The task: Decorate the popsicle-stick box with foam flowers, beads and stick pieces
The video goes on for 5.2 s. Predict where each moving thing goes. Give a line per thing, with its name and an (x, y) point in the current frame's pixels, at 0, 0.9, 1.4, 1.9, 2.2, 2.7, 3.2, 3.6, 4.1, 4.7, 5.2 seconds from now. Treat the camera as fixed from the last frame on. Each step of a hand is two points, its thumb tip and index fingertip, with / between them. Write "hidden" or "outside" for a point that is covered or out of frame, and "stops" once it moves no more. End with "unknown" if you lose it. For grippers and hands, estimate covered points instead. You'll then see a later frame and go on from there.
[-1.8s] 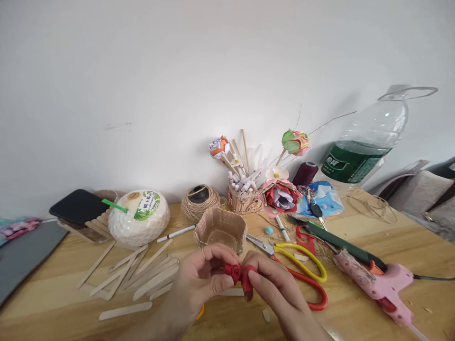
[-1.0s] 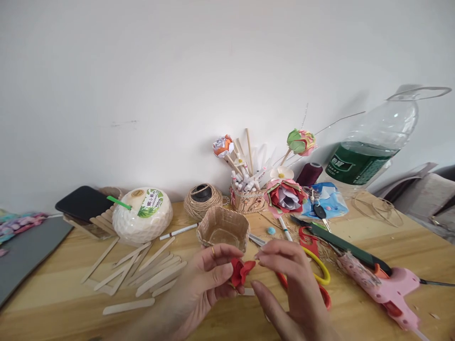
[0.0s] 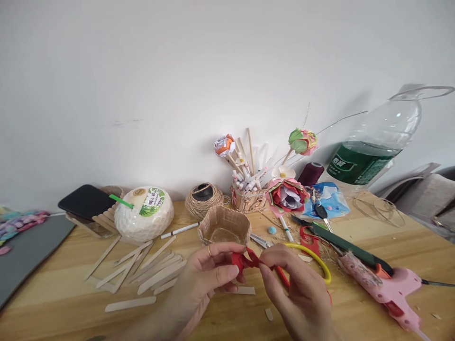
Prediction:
left hand: (242, 266)/(241, 248) (237, 268)/(240, 258) (242, 280)/(250, 264) (235, 271)/(247, 270) (235, 270)/(238, 259) (238, 259)/(235, 250) (241, 272)/(237, 260) (241, 276)/(242, 257) (236, 264)/(236, 260) (231, 248)/(227, 247) (229, 249)/(232, 242)
right hand: (264, 262)/(261, 273) (241, 267)/(243, 263) (241, 265)/(241, 262) (236, 269)/(240, 270) (243, 270)/(244, 269) (249, 267)/(248, 272) (251, 267)/(248, 274) (260, 254)/(254, 262) (255, 251)/(250, 263) (254, 247)/(253, 267) (256, 241)/(255, 263)

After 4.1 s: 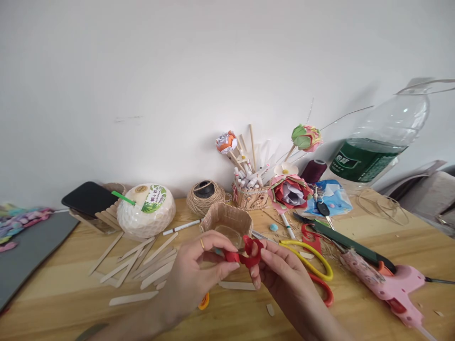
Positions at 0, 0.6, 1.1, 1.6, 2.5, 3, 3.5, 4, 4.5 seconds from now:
red rolled foam flower: (244, 255) (243, 254) (242, 253) (241, 257) (240, 274) (240, 298) (241, 304) (243, 286) (240, 297)
left hand: (238, 261)/(238, 257) (233, 244)/(229, 244) (231, 245)/(234, 239) (241, 264)/(240, 257) (237, 264)/(237, 264) (234, 259)/(238, 267) (236, 278)/(237, 283) (234, 272)/(247, 270) (239, 279)/(237, 278)
right hand: (257, 247)/(252, 259) (256, 243)/(255, 264) (258, 238)/(257, 260) (239, 281)/(243, 270) (250, 272)/(247, 266) (250, 283)/(247, 276) (244, 287)/(243, 273) (244, 269)/(250, 269) (236, 289)/(247, 279)

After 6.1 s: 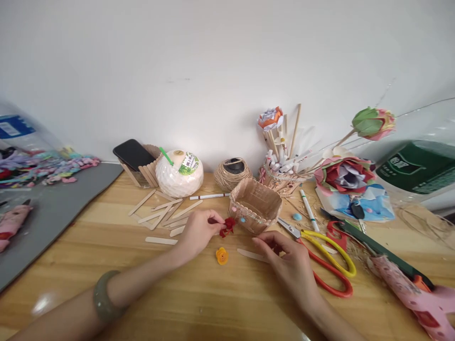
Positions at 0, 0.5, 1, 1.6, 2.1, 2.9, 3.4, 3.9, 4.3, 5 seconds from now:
red rolled foam flower: (227, 226) (238, 237) (238, 235) (245, 240) (255, 265) (258, 270) (261, 272) (261, 269) (256, 259) (275, 254)
left hand: (224, 224)/(225, 227) (235, 231)/(233, 230) (234, 224)/(232, 223) (236, 234)/(235, 240) (241, 272)/(252, 278) (259, 279)/(257, 270) (254, 269)/(264, 267) (253, 257)/(262, 260) (247, 246)/(254, 249) (273, 283)/(284, 282)
right hand: (254, 238)/(255, 245) (246, 252)/(240, 243) (244, 250)/(238, 253) (246, 249)/(248, 236) (262, 268)/(257, 262) (258, 279)/(261, 279) (262, 269)/(261, 269) (265, 267)/(261, 267) (268, 264)/(269, 258) (292, 277)/(291, 283)

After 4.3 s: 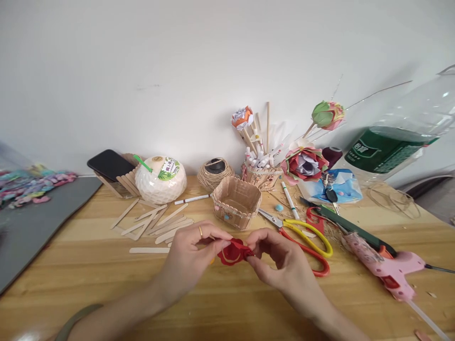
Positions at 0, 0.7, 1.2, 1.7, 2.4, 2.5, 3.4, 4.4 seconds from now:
red rolled foam flower: (235, 252) (250, 244) (263, 246) (257, 254) (253, 255) (249, 254) (290, 253) (359, 236)
red scalloped foam piece: hidden hidden hidden hidden hidden (258, 245) (269, 281) (277, 280)
pink hot glue gun: (384, 266) (384, 266) (384, 266) (384, 266) (384, 266) (384, 266) (384, 266) outside
left hand: (226, 241)/(233, 243) (248, 272)/(259, 268) (266, 271)/(260, 251) (252, 263)/(259, 252) (253, 265)/(254, 256) (252, 261)/(250, 252) (293, 257)/(283, 243) (369, 245)/(359, 230)
right hand: (247, 255)/(247, 249) (265, 263)/(261, 268) (271, 269)/(265, 273) (265, 258)/(260, 233) (259, 249)/(259, 261) (271, 240)/(269, 252) outside/(432, 267) outside

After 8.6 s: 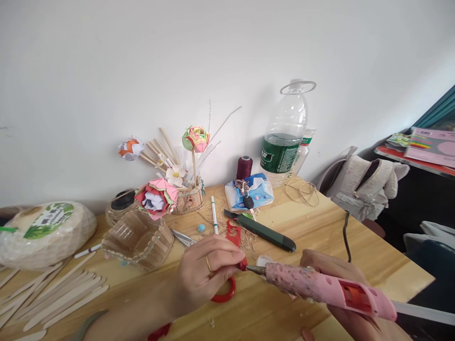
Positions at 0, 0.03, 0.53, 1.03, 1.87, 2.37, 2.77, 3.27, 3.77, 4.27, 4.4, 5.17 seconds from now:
red rolled foam flower: (242, 264) (242, 264) (240, 262) (234, 260) (193, 270) (137, 340) outside (120, 302) (126, 301) (128, 293) (129, 293) (120, 302)
pink hot glue gun: (327, 289) (327, 289) (328, 295) (322, 279) (282, 258) stops
left hand: (239, 268)/(250, 260) (239, 268)/(250, 260) (238, 267)/(247, 259) (233, 267)/(240, 260) (196, 278)/(195, 267) outside outside (116, 313)/(128, 294) (113, 306)/(137, 285) (121, 302)/(127, 291) (122, 303)/(127, 292) (116, 309)/(122, 300)
right hand: (322, 291)/(309, 300) (322, 291)/(309, 301) (316, 294)/(320, 303) (310, 278)/(295, 275) (284, 249)/(285, 231) unknown

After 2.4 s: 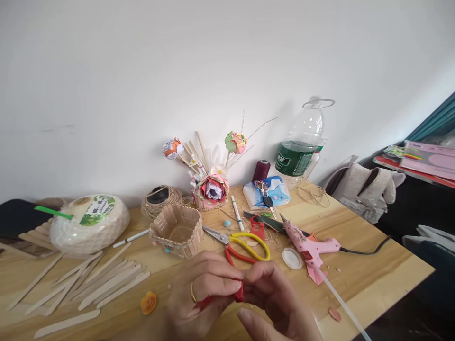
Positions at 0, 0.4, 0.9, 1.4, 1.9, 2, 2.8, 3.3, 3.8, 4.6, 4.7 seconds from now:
red rolled foam flower: (239, 291) (203, 309) (196, 275) (200, 274) (197, 270) (198, 270) (195, 275) (193, 277) (189, 271) (189, 280) (187, 279)
left hand: (241, 297)/(248, 289) (205, 311)/(210, 309) (197, 282)/(200, 269) (195, 276)/(205, 263) (197, 275)/(197, 268) (198, 275)/(196, 268) (196, 279)/(194, 274) (196, 280)/(194, 274) (192, 276)/(188, 272) (187, 279)/(183, 273) (185, 278)/(181, 272)

